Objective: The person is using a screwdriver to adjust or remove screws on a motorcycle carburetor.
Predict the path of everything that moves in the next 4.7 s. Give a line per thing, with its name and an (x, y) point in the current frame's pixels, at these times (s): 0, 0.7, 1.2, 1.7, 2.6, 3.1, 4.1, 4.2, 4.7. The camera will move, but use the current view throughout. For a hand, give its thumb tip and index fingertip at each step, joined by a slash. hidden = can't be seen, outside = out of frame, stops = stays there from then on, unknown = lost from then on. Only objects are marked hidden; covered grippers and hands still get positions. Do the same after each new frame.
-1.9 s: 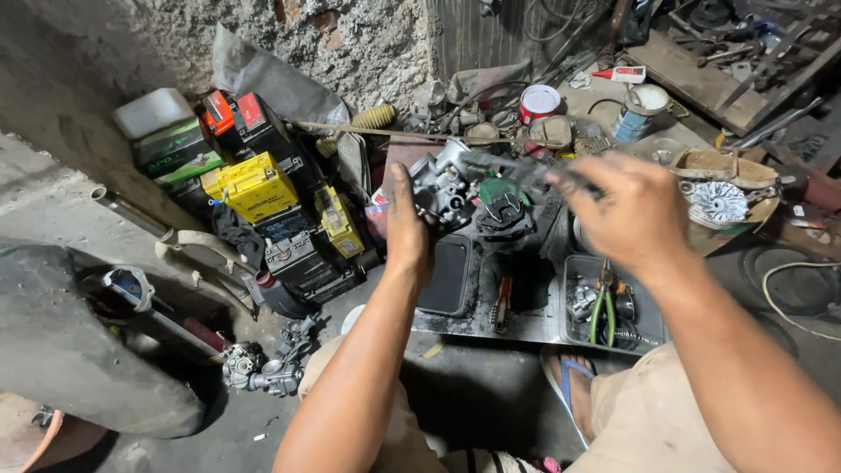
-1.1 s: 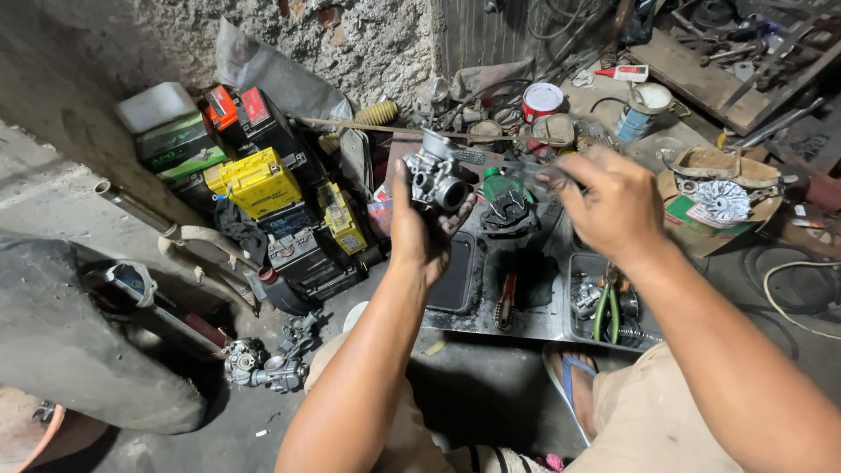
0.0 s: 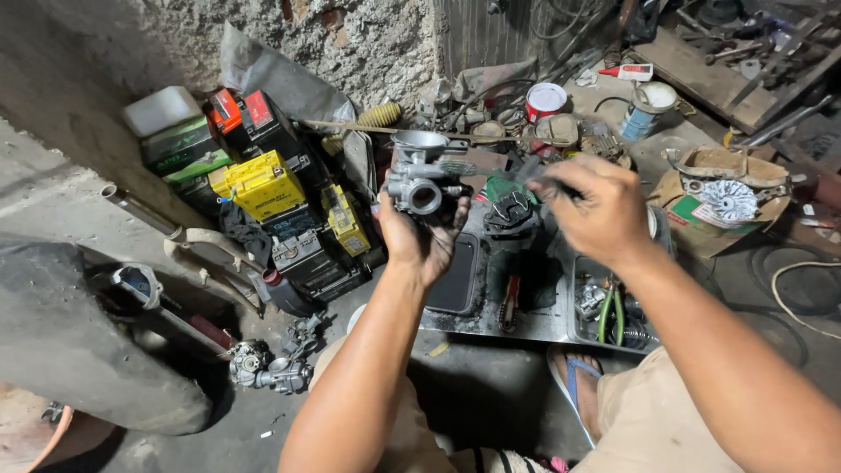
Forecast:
silver motorcycle carburetor: (422, 179) (429, 177) (422, 177) (419, 175) (417, 170) (417, 169) (437, 176) (442, 177) (450, 183)
dirty translucent toothbrush: (515, 177) (525, 167) (518, 182) (526, 168) (518, 175) (510, 190) (511, 187) (502, 193) (515, 188)
left hand: (391, 169)/(440, 180) (396, 174)/(450, 181) (385, 170)/(441, 176) (376, 157)/(411, 164) (373, 175)/(377, 176) (373, 173)/(386, 170) (395, 160)/(432, 197) (398, 160)/(436, 198) (411, 160)/(452, 189)
right hand: (533, 181)/(541, 184) (548, 165)/(556, 172) (532, 181)/(539, 186) (542, 167)/(545, 179) (557, 181)/(557, 169) (523, 202)/(548, 188) (536, 194)/(545, 187) (524, 197)/(532, 193) (519, 189)/(535, 194)

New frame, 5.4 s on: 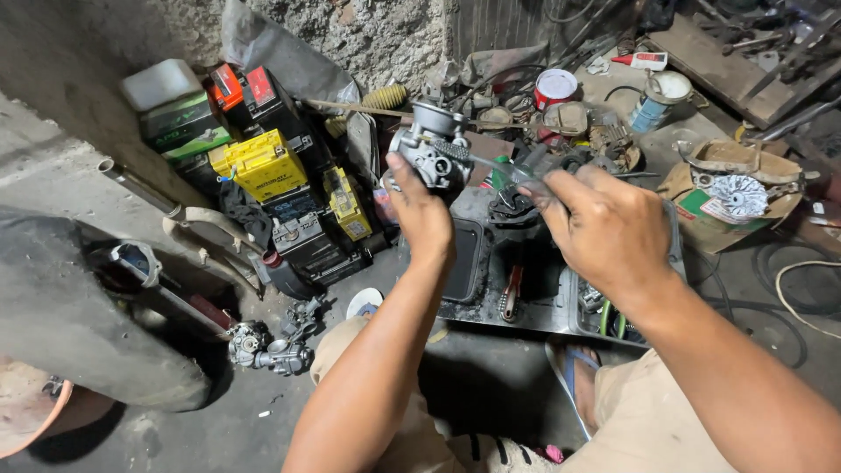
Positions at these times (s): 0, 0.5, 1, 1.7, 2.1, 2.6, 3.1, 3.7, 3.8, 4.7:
silver motorcycle carburetor: (432, 150) (448, 153) (438, 149) (448, 151) (444, 154) (463, 158) (466, 162) (468, 166) stops
dirty translucent toothbrush: (513, 172) (520, 159) (522, 162) (554, 144) (535, 162) (530, 175) (537, 178) (544, 166) (542, 165) (538, 169)
left hand: (402, 153)/(401, 155) (415, 162)/(402, 168) (399, 153)/(384, 166) (407, 154)/(384, 163) (400, 143)/(417, 158) (447, 157)/(406, 160) (458, 162)/(417, 162) (451, 159)/(402, 158) stops
right hand: (536, 191)/(545, 193) (551, 178)/(549, 179) (551, 179)/(554, 177) (569, 160)/(590, 150) (563, 178)/(568, 179) (549, 188)/(564, 186) (568, 185)/(576, 193) (564, 185)/(577, 171) (567, 180)/(578, 166) (557, 179)/(567, 195)

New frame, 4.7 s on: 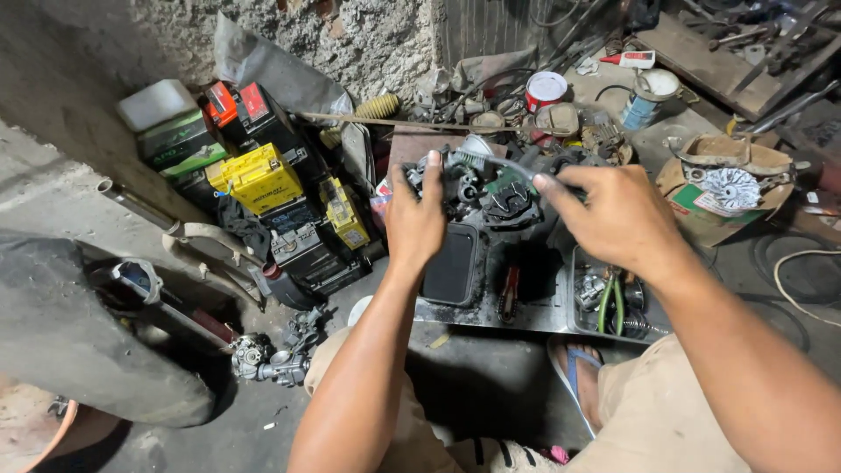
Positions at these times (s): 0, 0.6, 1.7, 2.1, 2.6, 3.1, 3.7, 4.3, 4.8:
silver motorcycle carburetor: (457, 176) (434, 157) (431, 152) (438, 152) (433, 154) (421, 157) (414, 158) (411, 162) (404, 160)
dirty translucent toothbrush: (522, 171) (521, 184) (544, 165) (533, 168) (510, 177) (504, 185) (498, 195) (497, 197) (510, 176)
left hand: (432, 160)/(393, 164) (419, 163)/(398, 150) (452, 169)/(391, 148) (406, 170)/(406, 174) (388, 160)/(417, 145) (368, 161)/(400, 142) (371, 171)/(377, 170) (373, 169)/(384, 181) (366, 139)/(384, 172)
right hand: (540, 180)/(552, 194) (537, 204)/(560, 188) (560, 180)/(576, 170) (546, 179)/(552, 179) (530, 194)/(539, 185) (524, 204)/(537, 194) (518, 206)/(519, 214) (519, 211)/(516, 222) (535, 193)/(539, 191)

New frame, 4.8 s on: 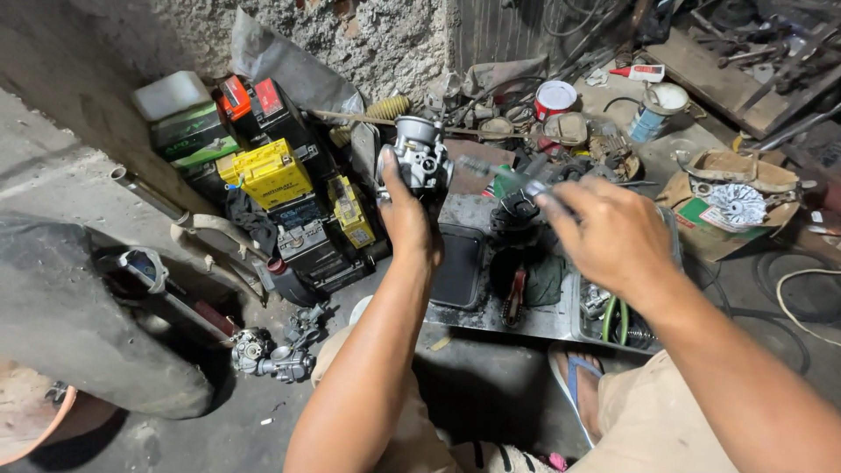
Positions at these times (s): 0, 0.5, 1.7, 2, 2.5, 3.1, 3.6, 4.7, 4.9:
silver motorcycle carburetor: (419, 160) (435, 166) (437, 163) (449, 170) (455, 159) (442, 157) (447, 159) (442, 149) (445, 151)
dirty translucent toothbrush: (524, 181) (510, 198) (534, 170) (547, 172) (544, 193) (536, 180) (532, 200) (528, 203) (530, 214)
left hand: (385, 138)/(398, 172) (399, 144)/(417, 160) (395, 132)/(434, 164) (404, 135)/(449, 161) (431, 149)/(421, 186) (454, 162)/(412, 154) (476, 172)/(421, 162) (438, 163)/(402, 144) (447, 174)/(402, 145)
right hand: (549, 199)/(552, 198) (527, 210)/(532, 203) (540, 195)/(553, 189) (561, 193)/(574, 186) (555, 211)/(566, 198) (558, 212)/(568, 200) (552, 222)/(556, 213) (552, 233)/(562, 226) (549, 237)/(561, 233)

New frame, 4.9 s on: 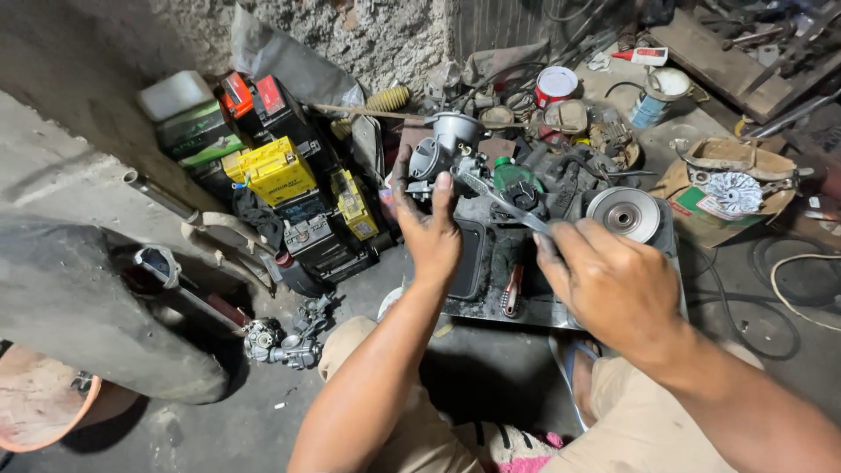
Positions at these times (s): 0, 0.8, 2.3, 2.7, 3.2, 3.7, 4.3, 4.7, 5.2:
silver motorcycle carburetor: (444, 155) (471, 172) (500, 187) (484, 181) (470, 177) stops
dirty translucent toothbrush: (524, 217) (568, 186) (570, 127) (545, 194) (517, 197) (531, 186) (534, 176) (535, 171) (544, 169)
left hand: (446, 178)/(403, 150) (481, 197)/(428, 151) (528, 226)/(464, 169) (514, 219)/(447, 162) (506, 209)/(431, 171) (500, 211)/(430, 166) (502, 212)/(432, 161) (499, 214)/(440, 156) (494, 212)/(439, 159)
right hand: (541, 239)/(553, 234) (580, 209)/(588, 195) (577, 167)/(573, 164) (559, 214)/(561, 206) (535, 229)/(533, 213) (556, 218)/(552, 206) (560, 204)/(556, 196) (568, 192)/(562, 187) (577, 195)/(573, 193)

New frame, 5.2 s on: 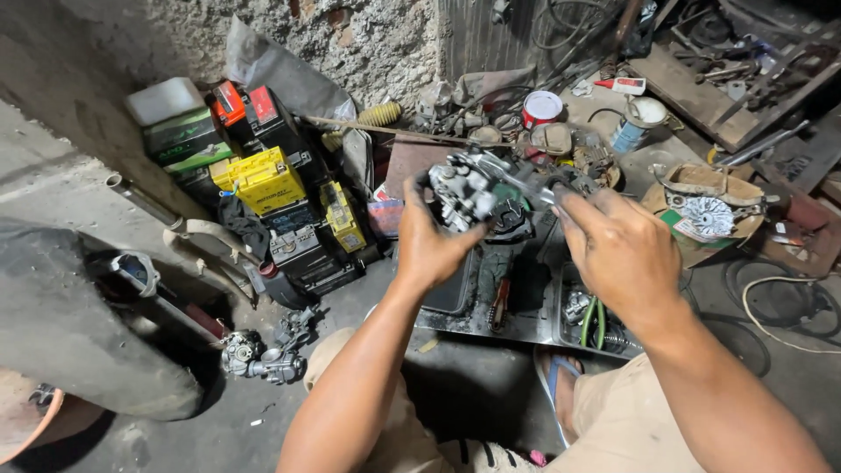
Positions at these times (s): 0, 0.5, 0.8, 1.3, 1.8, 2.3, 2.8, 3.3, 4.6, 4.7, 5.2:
silver motorcycle carburetor: (463, 192) (468, 190) (463, 192) (470, 192) (445, 186) (460, 187) (448, 185) (434, 180) (412, 173) (415, 177) (432, 179)
dirty translucent toothbrush: (535, 188) (523, 198) (519, 203) (525, 220) (525, 218) (508, 220) (497, 229) (495, 238) (504, 229) (495, 227) (494, 227)
left hand: (485, 228)/(432, 174) (498, 225)/(435, 179) (490, 227)/(430, 187) (494, 228)/(438, 184) (482, 221)/(436, 174) (493, 223)/(427, 167) (489, 220)/(414, 166) (485, 214)/(402, 166) (395, 176)/(375, 198) (404, 176)/(375, 192) (451, 193)/(402, 171)
right hand: (566, 214)/(562, 212) (541, 232)/(541, 220) (541, 232)/(538, 222) (540, 246)/(542, 236) (546, 252)/(546, 239) (527, 252)/(525, 228) (518, 266)/(517, 240) (519, 274)/(527, 264) (537, 263)/(534, 251) (523, 258)/(520, 247) (514, 252)/(514, 241)

